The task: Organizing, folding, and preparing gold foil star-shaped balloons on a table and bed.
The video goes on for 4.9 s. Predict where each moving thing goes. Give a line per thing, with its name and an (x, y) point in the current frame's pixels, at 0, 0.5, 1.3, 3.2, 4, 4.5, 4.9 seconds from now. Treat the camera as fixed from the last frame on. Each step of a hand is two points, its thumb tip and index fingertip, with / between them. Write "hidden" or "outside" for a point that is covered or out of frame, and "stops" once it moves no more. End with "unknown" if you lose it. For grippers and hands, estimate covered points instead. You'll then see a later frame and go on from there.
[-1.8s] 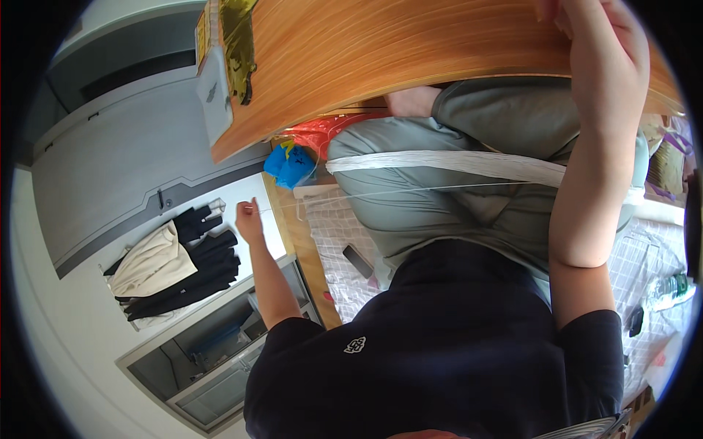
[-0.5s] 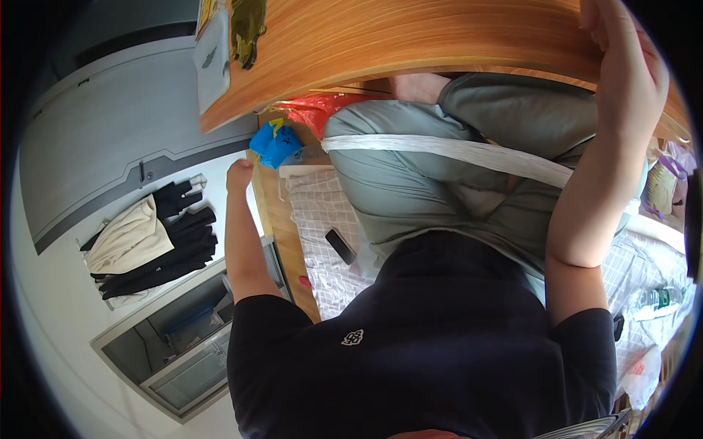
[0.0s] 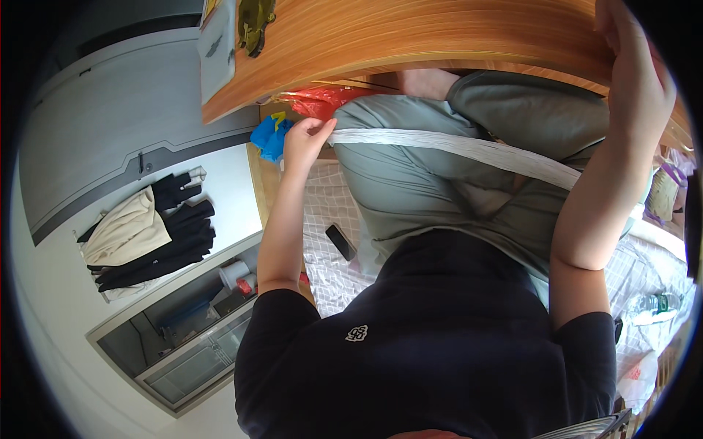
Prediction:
bundle of white ribbon strings: (483, 150) (483, 150) (497, 155) (137, 250) (284, 228) (465, 204) (485, 162)
left hand: (330, 122)/(326, 127) (239, 132)/(238, 136) (407, 155)/(392, 107) (64, 245)/(57, 228) unknown

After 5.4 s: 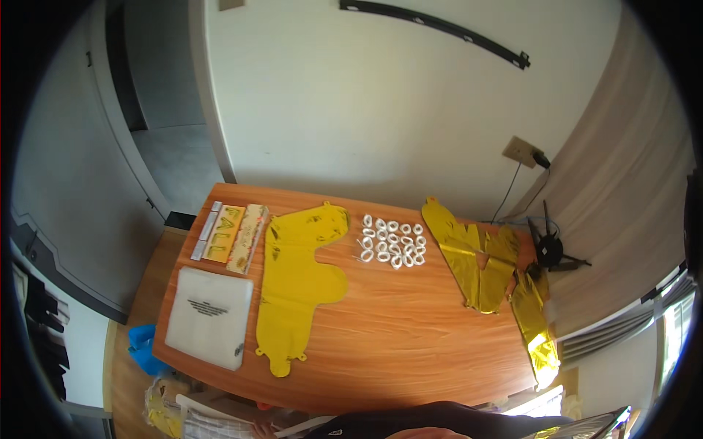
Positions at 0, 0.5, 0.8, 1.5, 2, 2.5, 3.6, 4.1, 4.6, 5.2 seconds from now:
bundle of white ribbon strings: (313, 423) (328, 410) (339, 405) (373, 413) stops
gold foil letter A balloon: (467, 258) (467, 258) (467, 258) (467, 258) (467, 258) (468, 257) (476, 264) (479, 263) (480, 259) (545, 196)
left hand: (271, 406)/(260, 399) (273, 424)/(266, 417) (272, 415)/(265, 411) (363, 431)/(371, 418) (458, 294)/(458, 277) (459, 301)/(460, 281) (460, 303)/(462, 281) (458, 305)/(465, 285) (462, 303)/(463, 287) (465, 304)/(464, 286)

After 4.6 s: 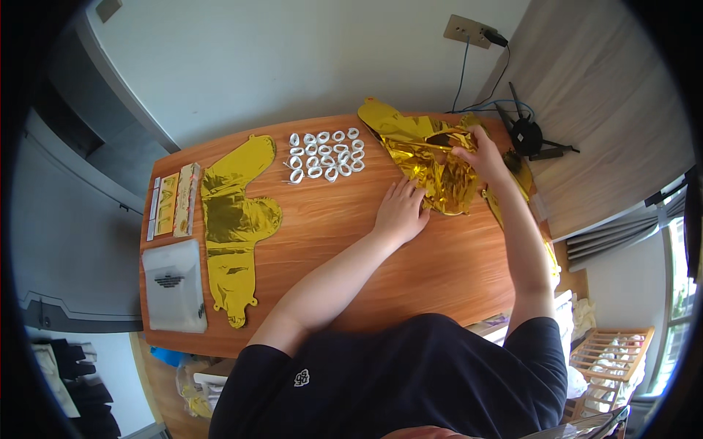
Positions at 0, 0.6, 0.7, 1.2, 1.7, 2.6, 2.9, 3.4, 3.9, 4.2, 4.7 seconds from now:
gold foil letter A balloon: (431, 154) (510, 77) (541, 66) (578, 154) (491, 360) (347, 277) (340, 272) stops
gold foil letter F balloon: (233, 219) (233, 219) (233, 219) (233, 219) (233, 219) (233, 219) (233, 219) (233, 219) (236, 204) (320, 64) (393, 190)
left hand: (426, 209)/(424, 190) (430, 209)/(425, 189) (431, 209)/(426, 188) (442, 210)/(423, 166) (399, 326)/(400, 314) (271, 299)/(256, 287) (247, 317)/(222, 310) (249, 309)/(220, 301) (250, 307)/(227, 299) (248, 309)/(226, 301) (304, 341)/(295, 320)
right hand: (464, 140)/(469, 136) (554, 40)/(570, 45) (578, 35)/(595, 41) (563, 193)/(570, 170) (541, 346)/(566, 306) (388, 279)/(380, 238) (373, 278)/(359, 237) (244, 299)/(236, 284) (256, 193)/(251, 194) (369, 56)/(375, 45) (420, 283)/(410, 269)

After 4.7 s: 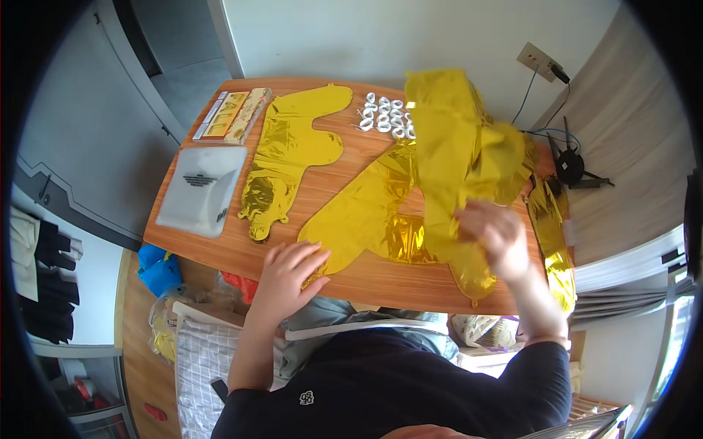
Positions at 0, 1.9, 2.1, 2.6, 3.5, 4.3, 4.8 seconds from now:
gold foil letter F balloon: (456, 154) (425, 210) stops
gold foil letter L balloon: (552, 241) (544, 228) (545, 234) stops
left hand: (322, 278)/(321, 251) (550, 284)/(557, 271) (554, 278)/(553, 269) (557, 276)/(551, 269) (548, 286)/(549, 281) stops
right hand: (467, 235)/(463, 214) (552, 280)/(554, 281) (558, 287)/(559, 285) (548, 301)/(553, 299) (547, 304)/(552, 300) (550, 297)/(552, 296) (549, 304)/(556, 298)

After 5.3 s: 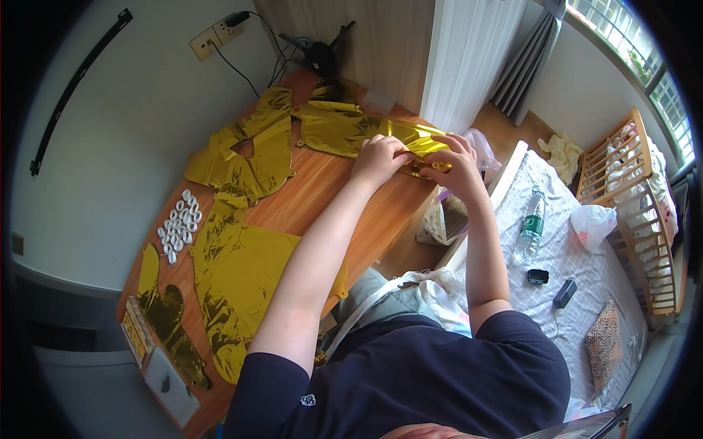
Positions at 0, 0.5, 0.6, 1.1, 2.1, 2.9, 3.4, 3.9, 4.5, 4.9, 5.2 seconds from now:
gold foil letter L balloon: (357, 132) (353, 130) (356, 128) (376, 135) (418, 139) (458, 296) (284, 189) (235, 229) (252, 266) (257, 271) (257, 271)
left hand: (411, 156)/(403, 154) (412, 151)/(403, 150) (414, 151)/(406, 147) (400, 149)/(395, 119) (323, 102)/(363, 93) (413, 360)/(404, 345) (176, 293)/(270, 210) (208, 243)/(208, 225) (235, 280)/(211, 256) (255, 299)/(228, 272) unknown
right hand: (428, 170)/(431, 161) (424, 157)/(426, 151) (425, 152)/(428, 145) (437, 121)/(433, 111) (526, 163)/(540, 155) (486, 334)/(485, 335) (295, 256)/(156, 231) (293, 312)/(263, 309) (303, 350)/(274, 340) outside outside

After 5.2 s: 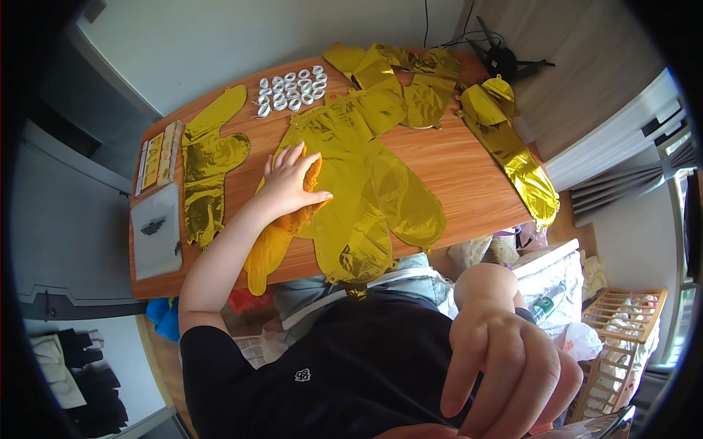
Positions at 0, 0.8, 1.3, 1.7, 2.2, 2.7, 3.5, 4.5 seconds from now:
gold foil letter L balloon: (344, 181) (344, 181) (344, 181) (339, 181) (346, 182) (347, 185) (339, 182) (328, 186)
right hand: (543, 434)/(520, 426) (520, 438)/(514, 432) (372, 182)/(367, 167) (362, 170)/(353, 149) (373, 169)/(365, 145) (373, 173)/(365, 147) (386, 199)/(365, 188) (379, 190)/(361, 175)

